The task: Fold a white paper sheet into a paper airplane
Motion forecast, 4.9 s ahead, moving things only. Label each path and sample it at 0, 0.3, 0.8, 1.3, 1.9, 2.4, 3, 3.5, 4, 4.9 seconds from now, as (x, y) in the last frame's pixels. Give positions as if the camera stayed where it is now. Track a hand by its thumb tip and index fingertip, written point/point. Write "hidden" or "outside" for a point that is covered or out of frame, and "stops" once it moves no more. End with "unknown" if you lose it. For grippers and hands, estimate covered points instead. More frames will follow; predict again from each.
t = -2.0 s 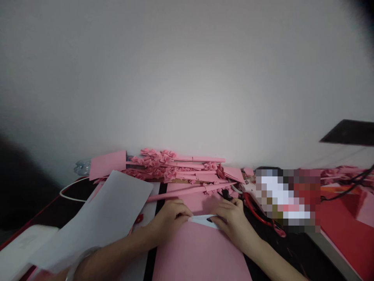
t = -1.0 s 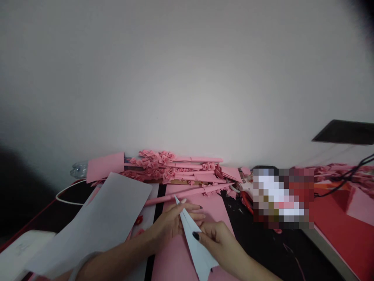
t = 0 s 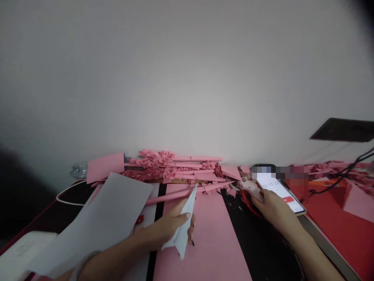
white paper airplane: (183, 226) (186, 226) (186, 217) (183, 196) (183, 196) (190, 175) (184, 186) (187, 204) (188, 206) (188, 209)
pale pink hot glue gun: (250, 188) (251, 187) (236, 187) (212, 202) (211, 208) (233, 191) (234, 193) (217, 218) (218, 216) (222, 207)
left hand: (195, 215)/(197, 207) (196, 214)/(197, 214) (192, 213)/(195, 201) (186, 199)/(189, 192) (184, 199)/(184, 206) (193, 177)/(195, 181) (185, 186)/(188, 188) (187, 205)/(191, 204) (188, 208)/(191, 208) (188, 211)/(193, 209)
right hand: (253, 194)/(258, 197) (255, 195)/(257, 188) (238, 198)/(236, 185) (229, 214)/(218, 195) (229, 219)/(216, 201) (234, 200)/(235, 188) (233, 203)/(233, 189) (216, 233)/(226, 237) (215, 229)/(228, 234) (221, 215)/(228, 226)

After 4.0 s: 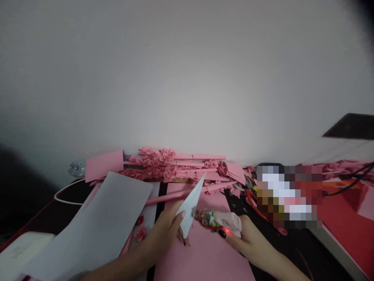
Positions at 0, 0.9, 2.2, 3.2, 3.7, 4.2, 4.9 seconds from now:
white paper airplane: (189, 208) (190, 211) stops
pale pink hot glue gun: (222, 221) (226, 211) (237, 197) (226, 216) (234, 203) (233, 203) (231, 208)
left hand: (190, 211)/(193, 210) (190, 213)/(195, 211) (190, 217)/(193, 223) (189, 216)/(194, 210) stops
right hand: (219, 234)/(233, 240) (226, 218)/(232, 230) (234, 202)/(241, 224) (227, 223)/(230, 230) (232, 210)/(233, 221) (231, 210)/(230, 219) (228, 215)/(229, 225)

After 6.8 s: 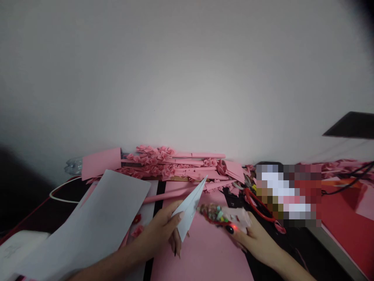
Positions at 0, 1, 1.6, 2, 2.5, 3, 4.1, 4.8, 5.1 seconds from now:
white paper airplane: (188, 211) (190, 213) (191, 211) (191, 212) (192, 212) (190, 212) (187, 228) stops
pale pink hot glue gun: (226, 216) (230, 210) (232, 208) (233, 207) (233, 211) (247, 188) stops
left hand: (188, 213)/(191, 203) (189, 216)/(195, 209) (187, 217)/(188, 223) (188, 217)/(194, 217) (188, 218)/(195, 214) (188, 216)/(193, 212) (181, 223)/(185, 223) (187, 223)/(187, 226) (186, 224)/(189, 226)
right hand: (227, 226)/(229, 231) (227, 218)/(223, 220) unknown

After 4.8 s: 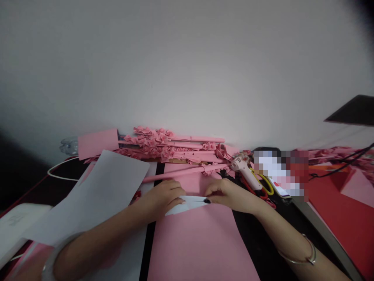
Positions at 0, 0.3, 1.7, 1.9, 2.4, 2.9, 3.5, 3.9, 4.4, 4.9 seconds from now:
white paper airplane: (187, 204) (188, 204) (192, 203) (192, 203) (194, 204) (194, 204) (196, 204) stops
left hand: (185, 198)/(185, 201) (185, 199)/(187, 202) (187, 199)/(189, 199) (188, 198)/(191, 199) (190, 197)/(192, 202) (191, 197)/(193, 201) (194, 196)/(193, 204) (195, 197)/(194, 202) (193, 195)/(193, 203) (193, 202)/(191, 210)
right hand: (208, 200)/(205, 203) (208, 197)/(207, 206) (211, 199)/(207, 206) (212, 199)/(209, 206) (217, 200)/(212, 207) (218, 199)/(212, 206) unknown

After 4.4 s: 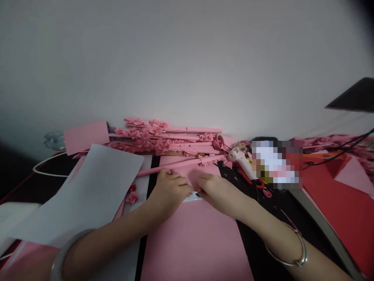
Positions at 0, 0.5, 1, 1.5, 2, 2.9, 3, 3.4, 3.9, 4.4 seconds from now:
white paper airplane: (192, 197) (194, 198) (189, 198) (188, 199) (183, 194) (183, 199) (182, 200) (184, 203) stops
left hand: (189, 187)/(190, 195) (189, 194)/(188, 202) (180, 218)/(192, 204) (174, 197)/(188, 203) (173, 185)/(182, 187) (178, 199)/(176, 203) (177, 204)/(169, 206) (174, 209)/(166, 209) (174, 212)/(168, 213) (175, 211)/(169, 214)

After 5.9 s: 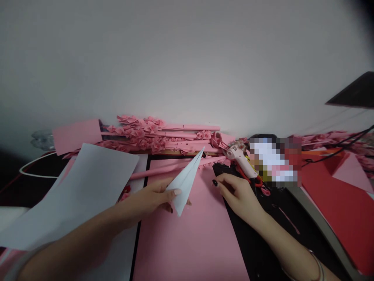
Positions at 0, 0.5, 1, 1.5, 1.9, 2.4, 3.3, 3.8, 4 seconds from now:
white paper airplane: (185, 183) (194, 185) (207, 182) (205, 190) (203, 188) (202, 187) (200, 189) (197, 189) (197, 190)
left hand: (183, 191)/(187, 194) (196, 203)/(199, 199) (172, 169)/(173, 165) (169, 182)/(173, 186) (170, 185)/(173, 190) (168, 185)/(171, 191) (170, 186)/(174, 191) (172, 186)/(179, 192) (174, 187)/(184, 193)
right hand: (217, 184)/(214, 189) (199, 205)/(202, 200) (221, 183)/(219, 182) (221, 186)/(216, 187) (222, 183)/(214, 183) (215, 186)/(211, 182) (215, 185)/(214, 189) (212, 188)/(201, 183) (213, 191)/(200, 185)

